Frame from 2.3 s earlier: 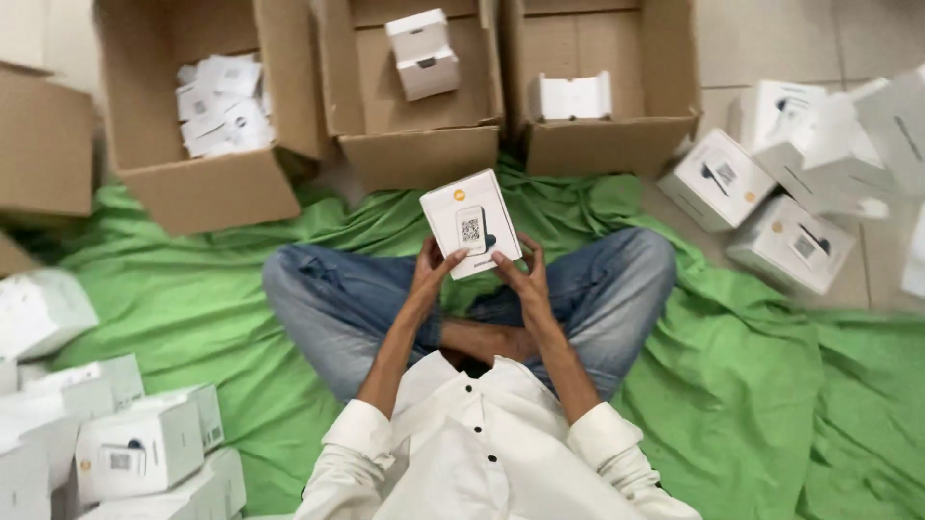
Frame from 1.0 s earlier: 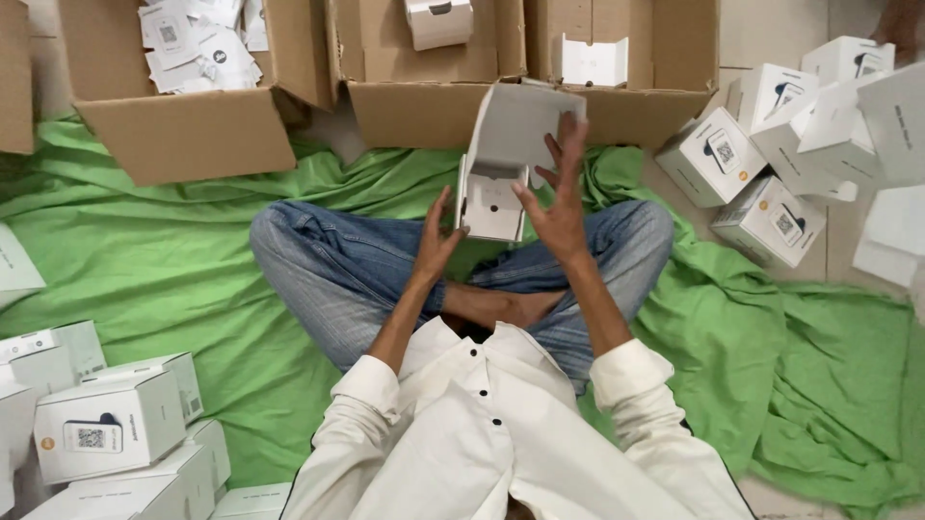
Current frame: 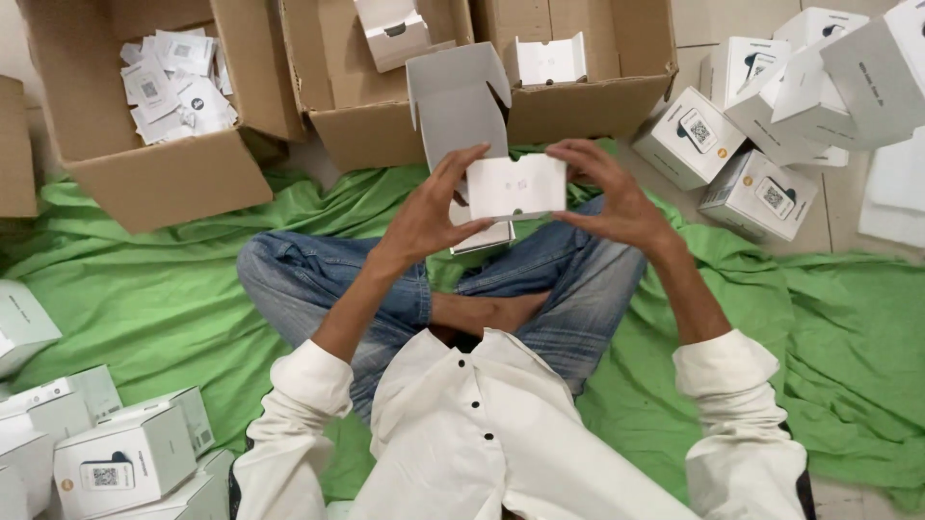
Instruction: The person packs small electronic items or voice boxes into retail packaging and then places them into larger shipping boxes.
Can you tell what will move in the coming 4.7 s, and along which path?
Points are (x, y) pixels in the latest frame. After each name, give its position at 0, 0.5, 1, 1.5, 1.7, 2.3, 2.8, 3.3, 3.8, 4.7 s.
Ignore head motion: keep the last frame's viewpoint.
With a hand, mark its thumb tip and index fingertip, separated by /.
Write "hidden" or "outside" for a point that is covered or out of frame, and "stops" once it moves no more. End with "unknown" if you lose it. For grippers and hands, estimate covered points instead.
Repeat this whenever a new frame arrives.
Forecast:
white JioVoiceBox retail box: (478, 224) (478, 224) (478, 224) (478, 224) (464, 217) (458, 202) (458, 202) (458, 202) (462, 195) (459, 188)
white cardboard top insert: (516, 186) (579, 25) (558, 63) (538, 54) stops
white folded cardboard tray insert: hidden (480, 219) (480, 219) (480, 219) (468, 234) (404, 9) (390, 28) (384, 8) stops
left hand: (490, 226)/(486, 145) (533, 47)/outside (514, 55)/(519, 50) (481, 170)/(468, 174) (449, 241)/(445, 213) (365, 6)/outside (355, 4)/outside (358, 44)/(357, 38) (457, 235)/(462, 205) (454, 221)/(456, 185)
right hand: (555, 221)/(548, 151) (615, 49)/outside (593, 64)/(588, 25) (491, 212)/(490, 202) (491, 231)/(472, 204) outside outside outside (483, 238)/(466, 200) (462, 221)/(459, 187)

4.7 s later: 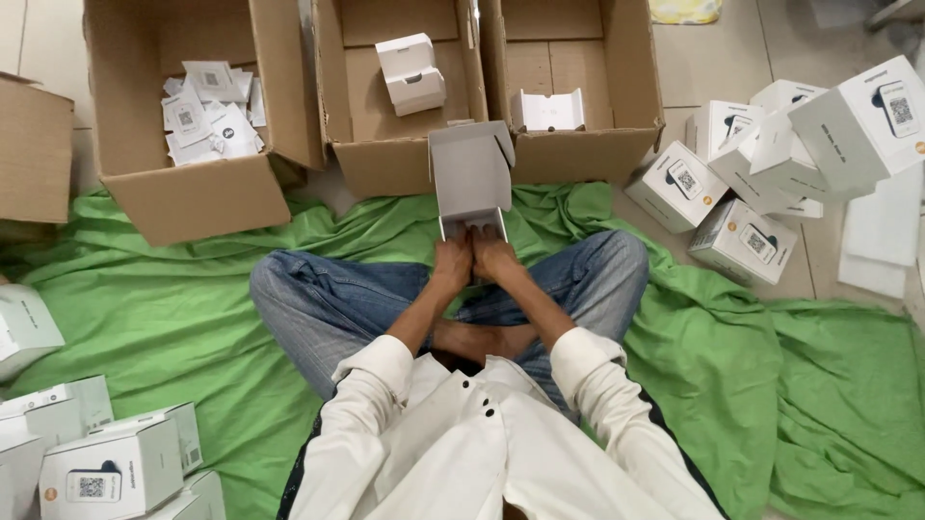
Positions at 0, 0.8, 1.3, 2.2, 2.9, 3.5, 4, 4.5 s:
white JioVoiceBox retail box: (473, 228) (475, 235) (481, 237) (414, 229) (414, 229) (468, 231) (463, 235) (460, 228)
white paper leaflets: hidden (473, 230) (473, 234) (297, 144) (205, 95) stops
left hand: (466, 260)/(469, 226) (467, 259)/(469, 249) (472, 254)/(483, 219) (230, 163)/(221, 152) (310, 211)/(307, 194) (431, 247)/(431, 198) (450, 257)/(428, 220) (447, 268)/(435, 249)
right hand: (474, 259)/(472, 227) (471, 269)/(477, 225) (471, 253)/(493, 214) (241, 158)/(221, 125) (402, 213)/(390, 200) (514, 186)/(493, 189) (484, 247)/(495, 211) (485, 262)/(495, 238)

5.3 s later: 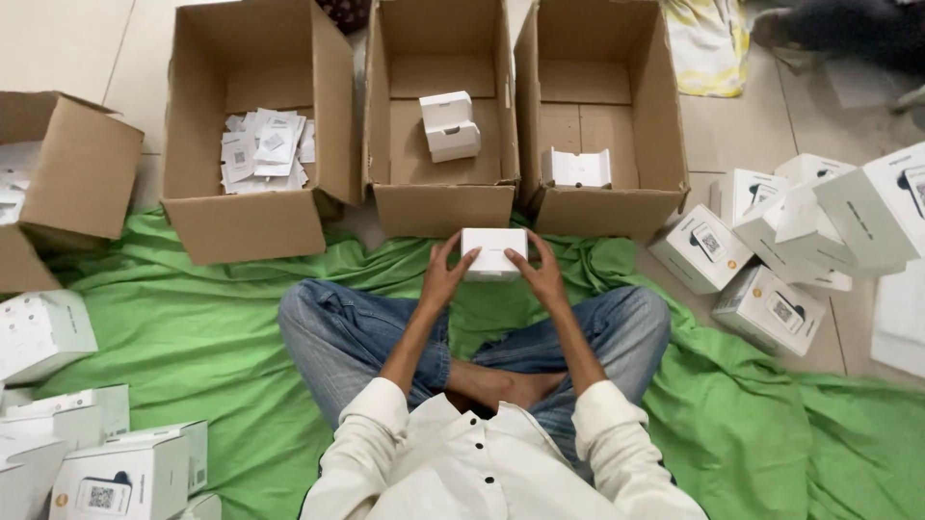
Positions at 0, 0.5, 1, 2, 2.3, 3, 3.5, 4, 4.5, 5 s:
white JioVoiceBox retail box: (493, 253) (421, 308) outside hidden hidden hidden hidden hidden hidden hidden
white JioVoiceBox retail box: (877, 209) (877, 209) (877, 209) (877, 209) (877, 209) (924, 248) (669, 278) (489, 295) (488, 304) (494, 282)
left hand: (475, 252)/(460, 230) (430, 362)/(391, 312) outside (376, 308)/(363, 275) (606, 325)/(615, 298) (885, 206)/(865, 163) (647, 285)/(635, 255) (472, 310)/(456, 295) (490, 360)/(456, 300) (471, 299)/(474, 287)
right hand: (509, 253)/(528, 226) (467, 310)/(473, 278) outside (490, 276)/(477, 266) (754, 336)/(750, 319) outside (692, 312)/(718, 285) (517, 305)/(532, 285) (517, 326)/(524, 322) (522, 342)/(515, 312)

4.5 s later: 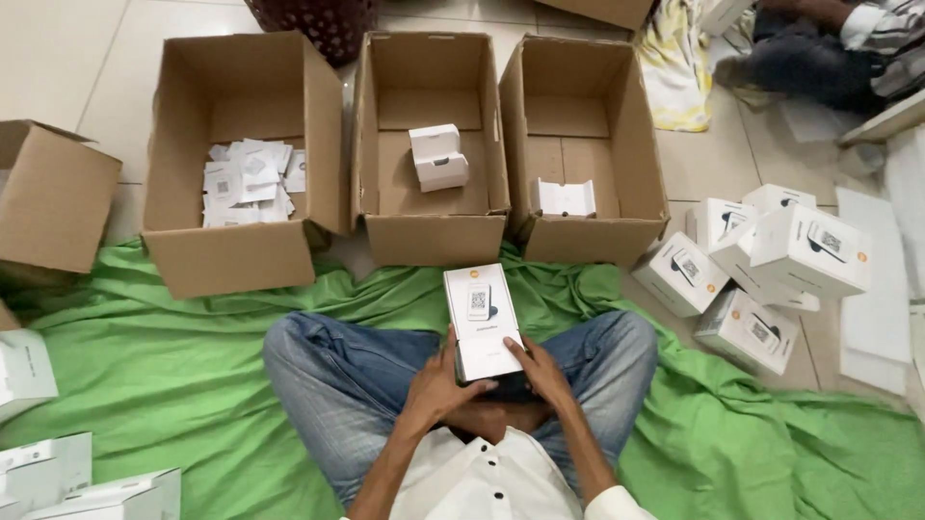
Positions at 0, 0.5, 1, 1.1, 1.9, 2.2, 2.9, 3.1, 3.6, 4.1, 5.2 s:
white JioVoiceBox retail box: (481, 319) (489, 299) (484, 317) (488, 319) (506, 287) (506, 287) (506, 287) (506, 287) (485, 315) (484, 322) (484, 305)
white cardboard top insert: hidden hidden (484, 317) (488, 318) (600, 207) (612, 152) (571, 192) stops
white folded cardboard tray insert: hidden hidden hidden hidden (492, 308) (492, 308) (492, 308) (492, 308) (492, 308) (489, 334) (442, 137)
left hand: (486, 376)/(451, 316) (467, 317)/(470, 304) (452, 263)/(434, 234) (483, 307)/(481, 288) (567, 229)/(575, 166) (578, 183)/(584, 110) (533, 184)/(536, 184) (560, 161)/(560, 150) (485, 354)/(488, 352) (467, 327)/(475, 313) (425, 137)/(426, 121)
right hand: (510, 341)/(516, 335) (517, 358)/(510, 328) (502, 365)/(494, 353) (505, 340)/(498, 325) (635, 237)/(640, 182) (643, 177)/(651, 119) (602, 201)/(598, 176) (593, 205)/(590, 190) (507, 357)/(506, 349) (508, 335)/(492, 311) (469, 121)/(455, 112)

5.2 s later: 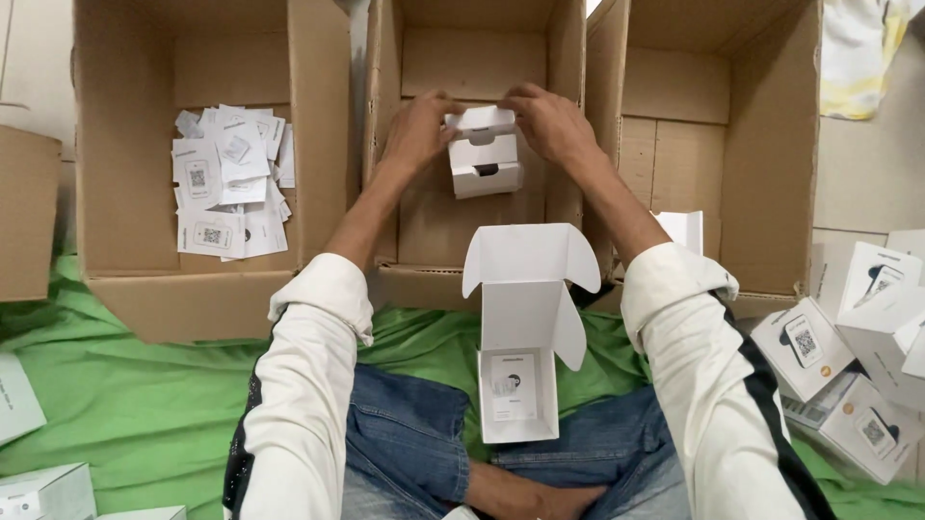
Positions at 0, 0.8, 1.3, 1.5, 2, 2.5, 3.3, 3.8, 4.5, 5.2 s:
white JioVoiceBox retail box: (517, 390) (517, 390) (517, 390) (517, 390) (513, 330) (507, 325) (465, 409) (465, 409) (508, 361) (506, 355)
white folded cardboard tray insert: (481, 133) (482, 155) (463, 139) stops
white paper leaflets: (510, 386) (510, 386) (510, 386) (510, 386) (512, 310) (501, 299) (340, 255) (242, 102) stops
left hand: (458, 135)/(462, 111) (453, 142)/(465, 122) (431, 290)/(438, 273) (475, 331)/(465, 303) (504, 359)/(508, 331) (496, 364)/(492, 352) (253, 354)/(232, 323) (177, 328)/(153, 296) (452, 311)/(474, 311) (481, 375)/(464, 345)
right hand: (522, 121)/(504, 105) (509, 170)/(500, 167) (616, 272)/(597, 266) (580, 331)/(567, 311) (511, 358)/(507, 321) (508, 352)/(509, 336) (275, 373)/(280, 322) (275, 322)/(267, 275) (567, 318)/(546, 296) (534, 365)/(545, 339)

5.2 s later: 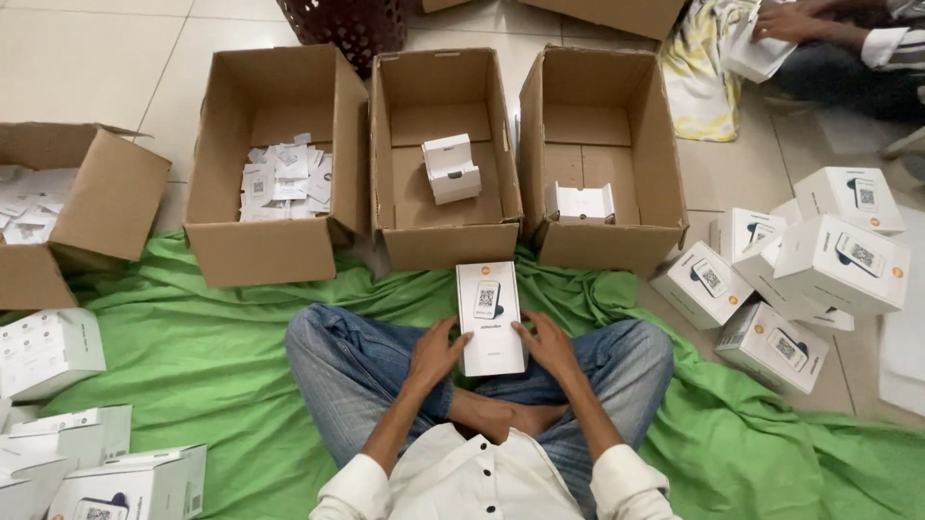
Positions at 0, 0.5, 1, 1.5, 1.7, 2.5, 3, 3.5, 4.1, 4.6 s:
white JioVoiceBox retail box: (490, 318) (493, 319) (491, 318) (502, 286) (496, 289) (169, 390) outside outside hidden hidden
left hand: (470, 335)/(456, 319) (472, 347)/(462, 328) (473, 350)/(461, 331) (483, 279)/(469, 273) (474, 303)/(458, 275) (236, 442)/(174, 427) outside outside (480, 318)/(486, 301) (734, 327)/(741, 314)
right hand: (514, 325)/(523, 309) (516, 349)/(524, 321) (513, 359)/(524, 323) (527, 290)/(536, 266) (523, 304)/(533, 276) (244, 371)/(233, 324) outside outside (532, 300)/(523, 281) (817, 356)/(823, 339)

